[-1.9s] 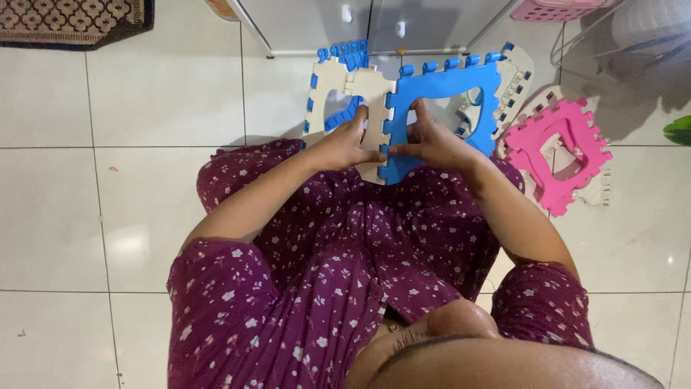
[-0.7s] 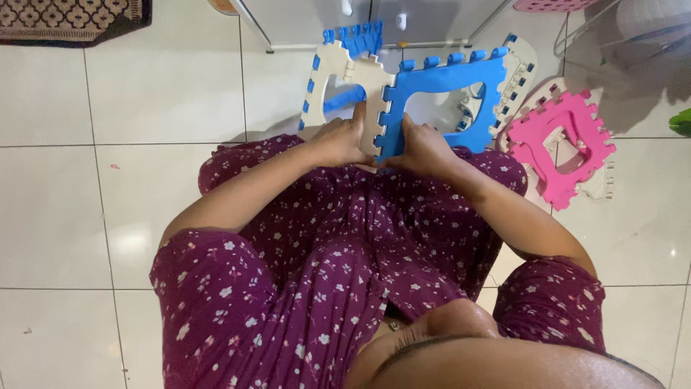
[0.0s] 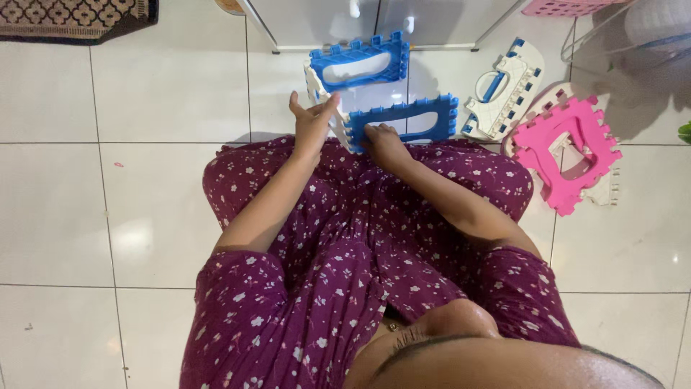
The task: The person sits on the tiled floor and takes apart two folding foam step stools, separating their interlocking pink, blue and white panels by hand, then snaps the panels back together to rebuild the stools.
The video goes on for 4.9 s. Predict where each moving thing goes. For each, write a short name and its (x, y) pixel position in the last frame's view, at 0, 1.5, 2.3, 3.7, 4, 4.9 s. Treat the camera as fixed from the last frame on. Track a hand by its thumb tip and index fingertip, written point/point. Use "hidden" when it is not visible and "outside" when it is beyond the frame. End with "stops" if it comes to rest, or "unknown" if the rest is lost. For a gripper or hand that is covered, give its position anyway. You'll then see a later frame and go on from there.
blue and white stool frame: (373, 95) (358, 88) (356, 90) (346, 96) stops
white hinged side panel: (491, 108) (491, 108) (491, 108) (518, 84) (519, 86) (432, 140)
left hand: (337, 99)/(302, 94) (319, 101)/(316, 83) (343, 127)/(350, 120) (510, 95)/(505, 82) (513, 101)/(500, 89) (434, 161)/(427, 130)
right hand: (360, 141)/(365, 135) (379, 120)/(392, 73) (404, 62)/(403, 52) (534, 82)/(526, 96) (542, 86)/(513, 85) (434, 139)/(427, 127)

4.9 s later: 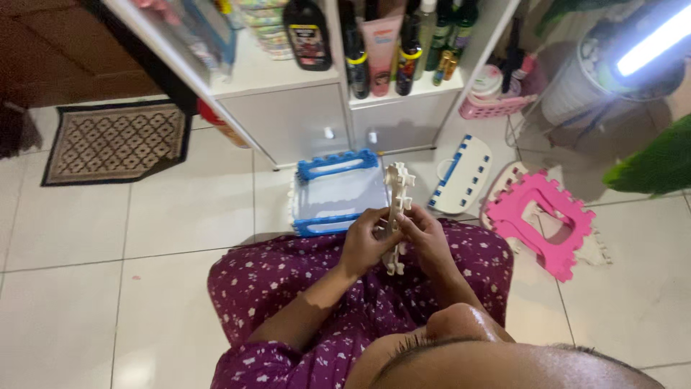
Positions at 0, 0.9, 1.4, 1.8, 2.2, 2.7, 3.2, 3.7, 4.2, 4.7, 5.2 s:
white hinged side panel: (397, 216) (375, 216) (394, 215) (407, 217) (421, 204) (408, 198) (405, 198) (407, 199) (407, 195) (406, 194) (404, 189)
left hand: (403, 234)/(394, 209) (335, 226)/(346, 212) (367, 234)/(374, 221) (366, 241)/(369, 233) (370, 213)/(365, 209) (359, 207)/(359, 203) (359, 198)/(359, 197) (361, 199)/(359, 204) (364, 195)/(359, 175) (367, 197)/(364, 180) (369, 213)/(367, 204)
right hand: (402, 216)/(396, 208) (413, 208)/(404, 206) (394, 213)/(387, 204) (408, 204)/(404, 197) (407, 195)/(407, 194) (375, 197)/(382, 195) (373, 200)/(385, 197) (370, 202)/(386, 204) (367, 200)/(385, 208) (369, 199)/(376, 193) (371, 195)/(382, 187)

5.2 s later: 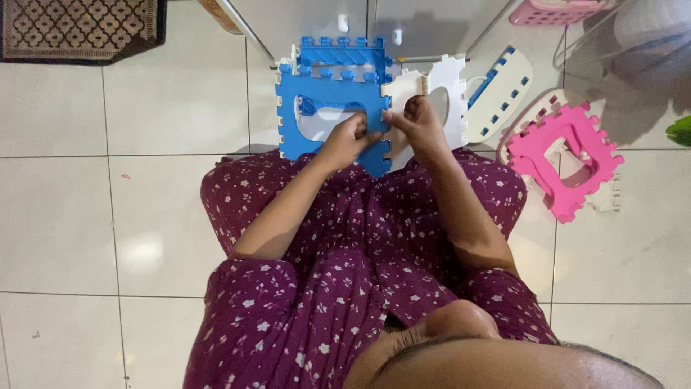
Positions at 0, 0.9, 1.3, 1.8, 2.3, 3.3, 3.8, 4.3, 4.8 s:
blue and white stool frame: (331, 104) (326, 105) (326, 107) (322, 102) (320, 104) (329, 98) (328, 98) (339, 114) (351, 111)
white hinged side panel: (425, 110) (420, 110) (421, 115) (414, 99) (411, 99) (387, 84) (387, 104) (382, 139) (365, 146)
left hand: (381, 134)/(379, 123) (372, 145)/(368, 117) (375, 149)/(367, 120) (373, 135)/(364, 104) (379, 155)/(354, 109) (372, 154)/(363, 131) (293, 64)/(285, 37) (317, 72)/(332, 64) (388, 142)/(373, 120)
right hand: (385, 114)/(399, 105) (387, 146)/(398, 113) (385, 153)/(402, 120) (415, 132)/(442, 119) (386, 157)/(392, 147) (381, 108)/(384, 89) (382, 129)/(389, 93) (422, 127)/(415, 141) (381, 103)/(364, 111)

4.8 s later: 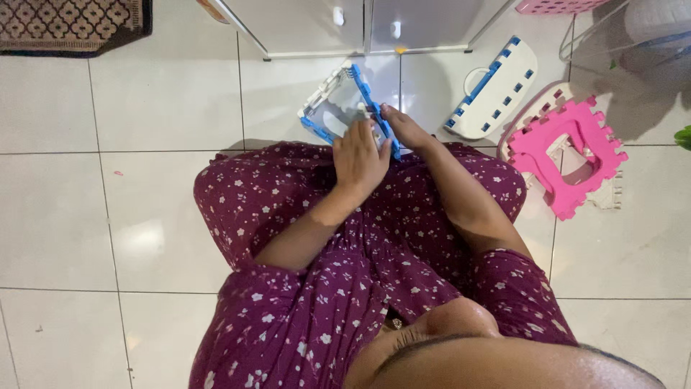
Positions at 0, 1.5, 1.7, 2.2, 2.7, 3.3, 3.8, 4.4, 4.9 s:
blue and white stool frame: (348, 111) (386, 103) (393, 121) (400, 125) (399, 127) (389, 110) (384, 100) (392, 99) (395, 106)
white hinged side panel: (362, 146) (337, 150) (336, 156) (322, 162) (321, 167) (319, 118) (318, 113) stops
left hand: (386, 142)/(370, 120) (363, 155)/(364, 150) (361, 150)/(361, 149) (363, 152)/(363, 163) (368, 159)/(357, 175) (358, 97)/(347, 109) (360, 115)/(351, 103) (362, 121)/(351, 107) (364, 147)/(348, 102)
right hand: (379, 101)/(361, 108) (384, 151)/(379, 134) (386, 152)/(385, 135) (383, 147)/(391, 129) (375, 147)/(390, 124) (350, 86)/(358, 85) (348, 102)/(351, 93) (364, 114)/(370, 103) (371, 156)/(365, 124)

